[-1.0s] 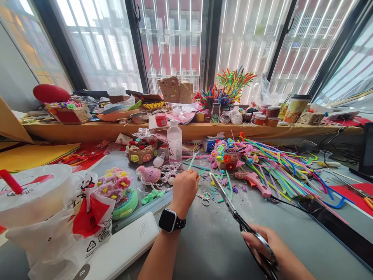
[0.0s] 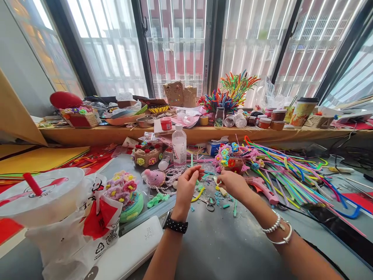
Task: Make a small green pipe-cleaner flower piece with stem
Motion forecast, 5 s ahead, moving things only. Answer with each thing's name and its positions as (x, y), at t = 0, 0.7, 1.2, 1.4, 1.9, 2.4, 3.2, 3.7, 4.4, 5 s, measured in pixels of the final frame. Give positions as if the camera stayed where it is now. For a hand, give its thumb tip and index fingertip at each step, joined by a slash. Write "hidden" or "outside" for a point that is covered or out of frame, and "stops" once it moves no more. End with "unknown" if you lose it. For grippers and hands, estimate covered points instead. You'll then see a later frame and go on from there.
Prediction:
light green pipe-cleaner flower with stem: (192, 162) (194, 166) (208, 169) (211, 172) (217, 173) (220, 171) (220, 172) (223, 173) (214, 167) (212, 166)
left hand: (199, 171)/(201, 167) (207, 175)/(209, 174) (214, 177)/(213, 179) (214, 176)/(214, 179) (217, 178)/(216, 184) (218, 178)/(217, 184) (216, 177)/(216, 183) (219, 180)/(217, 187) (218, 182)/(216, 181) (218, 182)/(218, 182)
right hand: (223, 185)/(221, 186) (215, 175)/(215, 177) (217, 176)/(216, 178) (216, 177)/(216, 180) (217, 176)/(216, 181) (219, 175)/(216, 181) (216, 178)/(215, 183) (222, 174)/(221, 182) stops

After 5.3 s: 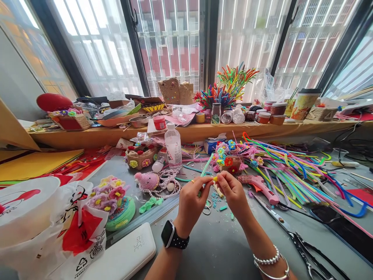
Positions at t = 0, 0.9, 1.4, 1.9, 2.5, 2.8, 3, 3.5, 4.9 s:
light green pipe-cleaner flower with stem: (206, 168) (205, 168) (205, 167) (204, 169) (203, 169) (203, 171) (203, 171) (204, 170) (206, 181)
small yellow pipe-cleaner ball: (215, 179) (214, 179) (214, 180) (212, 181) (211, 179) (210, 180) (211, 180) (212, 180) (207, 181)
left hand: (211, 184)/(214, 180) (210, 184)/(213, 180) (211, 185)/(214, 182) (209, 185)/(213, 184) (208, 185)/(210, 184) (209, 184)/(211, 181) (209, 184)/(212, 181) (209, 183)/(213, 179) (204, 177)/(204, 170)
right hand: (219, 177)/(217, 184) (218, 177)/(217, 182) (216, 180)/(215, 183) (214, 181)/(212, 185) (212, 181)/(211, 185) (212, 180)/(210, 183) (213, 179)/(210, 183) (213, 178)/(211, 180) (211, 181)/(210, 184)

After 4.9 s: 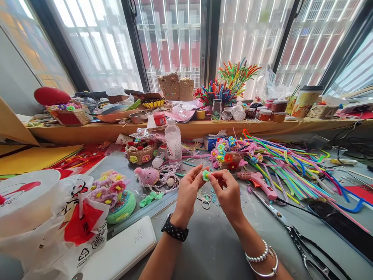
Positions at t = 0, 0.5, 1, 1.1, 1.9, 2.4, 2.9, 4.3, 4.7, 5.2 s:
light green pipe-cleaner flower with stem: (206, 176) (205, 175) (206, 175) (206, 176) (198, 179) (197, 177) (198, 177) (199, 178) (199, 178) (199, 167)
small yellow pipe-cleaner ball: (207, 176) (206, 175) (205, 186) (205, 189) (203, 207) (203, 191) (203, 202) (207, 199) stops
left hand: (204, 172)/(203, 165) (204, 172)/(202, 165) (204, 172)/(204, 166) (205, 172)/(204, 166) (195, 167)/(197, 164) (193, 167)/(195, 162) (193, 167)/(196, 163) (195, 167)/(198, 162) (195, 167)/(197, 162) (210, 178)/(212, 176)
right hand: (210, 176)/(210, 179) (211, 177)/(210, 179) (210, 177)/(210, 180) (210, 177)/(210, 180) (203, 200)/(204, 203) (204, 193)/(204, 196) (206, 192)/(207, 195) (273, 194)/(272, 189) (271, 195)/(268, 193) (266, 190)/(267, 189)

